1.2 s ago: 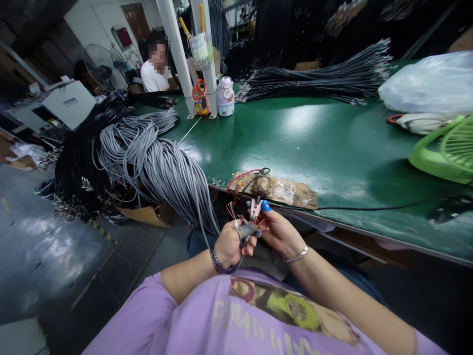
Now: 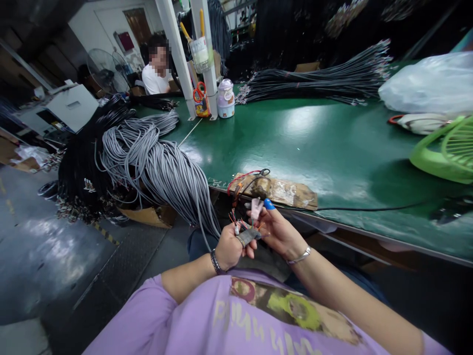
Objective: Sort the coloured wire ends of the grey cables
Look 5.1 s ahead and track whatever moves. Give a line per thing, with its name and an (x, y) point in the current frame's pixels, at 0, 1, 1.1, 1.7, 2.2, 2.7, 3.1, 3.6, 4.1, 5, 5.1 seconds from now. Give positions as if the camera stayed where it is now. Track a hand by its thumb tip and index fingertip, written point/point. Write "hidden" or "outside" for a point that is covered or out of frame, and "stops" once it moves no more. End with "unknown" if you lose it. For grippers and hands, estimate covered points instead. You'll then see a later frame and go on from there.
left hand: (257, 229)/(254, 236) (249, 228)/(243, 233) (249, 228)/(243, 233) (253, 222)/(247, 230) (255, 223)/(249, 230) (250, 226)/(246, 233) (250, 222)/(248, 230) (247, 226)/(245, 231) (245, 222)/(241, 227) (247, 226)/(243, 231) (246, 228)/(242, 232)
right hand: (264, 199)/(253, 207) (250, 227)/(252, 229) (251, 228)/(253, 229) (263, 204)/(256, 216) (261, 197)/(252, 207) (261, 200)/(252, 208) (261, 197)/(252, 207) (266, 197)/(252, 208) (261, 200)/(253, 208) (266, 201)/(253, 213) (264, 208)/(253, 221)

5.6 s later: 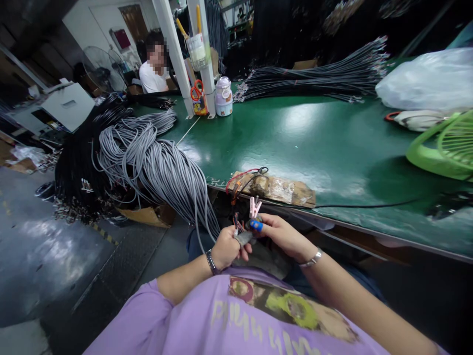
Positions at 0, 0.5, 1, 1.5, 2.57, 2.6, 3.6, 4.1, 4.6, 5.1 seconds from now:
bunch of grey cables with coloured wire ends: (241, 232) (240, 231) (237, 231) (237, 224) (234, 226) (234, 226) (241, 227) (239, 223) (242, 225) (238, 228)
left hand: (254, 233)/(250, 240) (252, 230)/(247, 236) (246, 226)/(246, 234) (251, 221)/(252, 230) (246, 226)/(244, 231) (246, 225)/(244, 230) (251, 226)/(247, 232) (250, 220)/(246, 228) (253, 222)/(249, 229) (248, 225)/(245, 231)
right hand: (251, 227)/(253, 231) (248, 227)/(251, 229) (250, 226)/(256, 230) (259, 205)/(255, 215) (259, 199)/(250, 208) (259, 200)/(250, 208) (260, 196)/(252, 204) (264, 198)/(252, 209) (259, 195)/(252, 204) (269, 199)/(257, 208)

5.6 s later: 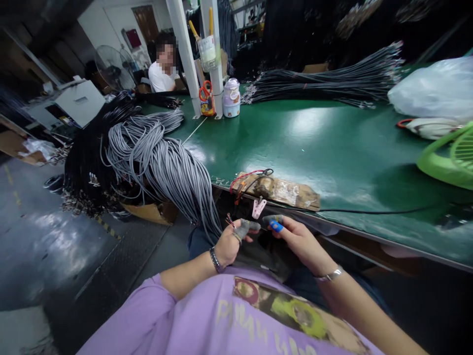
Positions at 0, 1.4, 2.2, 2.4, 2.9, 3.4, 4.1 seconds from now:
bunch of grey cables with coloured wire ends: (236, 227) (251, 235) (246, 232) (246, 234) (245, 231) (251, 230) (252, 228)
left hand: (250, 224)/(258, 230) (269, 244)/(260, 243) (253, 232)/(249, 240) (256, 237)/(251, 242) (253, 231)/(248, 240) (259, 228)/(253, 234) (260, 228)/(256, 234)
right hand: (269, 224)/(266, 225) (257, 233)/(261, 233) (258, 231)/(256, 232) (252, 230)/(253, 232) (257, 227)/(256, 231) (263, 196)/(254, 209) (264, 195)/(254, 208)

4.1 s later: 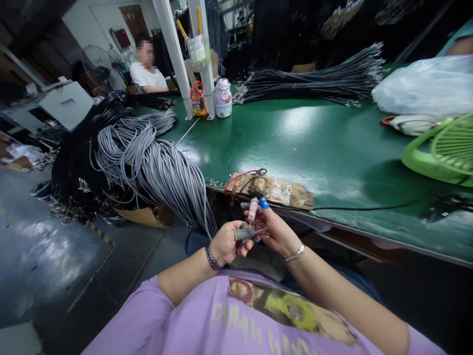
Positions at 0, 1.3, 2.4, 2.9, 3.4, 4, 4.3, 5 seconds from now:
left hand: (255, 230)/(252, 235) (255, 228)/(250, 235) (254, 228)/(249, 235) (248, 231)/(245, 237) (260, 242)/(253, 246) (255, 237)/(251, 242) (257, 241)/(252, 245) (251, 228)/(249, 237)
right hand: (258, 196)/(249, 209) (258, 195)/(249, 207) (255, 196)/(248, 207) (258, 222)/(250, 227) (248, 235)/(249, 237) (249, 231)/(249, 230) (247, 232)/(250, 235) (258, 206)/(252, 217)

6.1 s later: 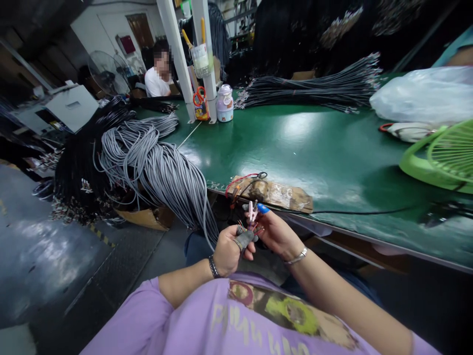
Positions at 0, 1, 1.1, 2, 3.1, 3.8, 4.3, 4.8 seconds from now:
left hand: (254, 232)/(251, 239) (247, 232)/(245, 240) (246, 232)/(245, 239) (254, 229)/(253, 237) (259, 240)/(254, 247) (253, 230)/(249, 239) (257, 230)/(254, 237) (253, 233)/(250, 241)
right hand: (257, 204)/(249, 212) (251, 230)/(251, 234) (257, 226)/(253, 232) (259, 199)/(249, 209) (253, 234)/(253, 238) (264, 207)/(255, 219) (256, 201)/(251, 212) (262, 212)/(252, 223)

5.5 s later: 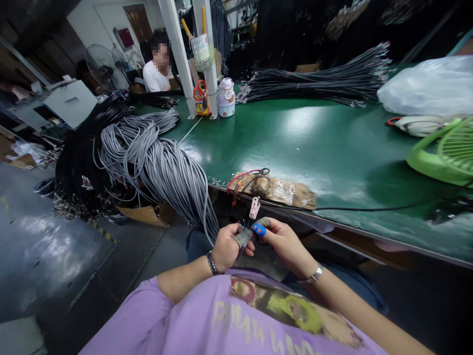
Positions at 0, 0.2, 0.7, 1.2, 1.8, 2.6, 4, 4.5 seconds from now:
left hand: (254, 230)/(250, 238) (253, 227)/(250, 234) (256, 223)/(256, 230) (256, 225)/(254, 232) (250, 221)/(249, 229) (250, 226)/(247, 232) (254, 223)/(252, 230) (256, 225)/(253, 230)
right hand: (253, 228)/(256, 232) (265, 217)/(259, 227) (262, 200)/(256, 214) (265, 196)/(253, 208) (261, 200)/(251, 209) (270, 204)/(252, 215) (261, 202)/(251, 214) (260, 196)/(251, 205)

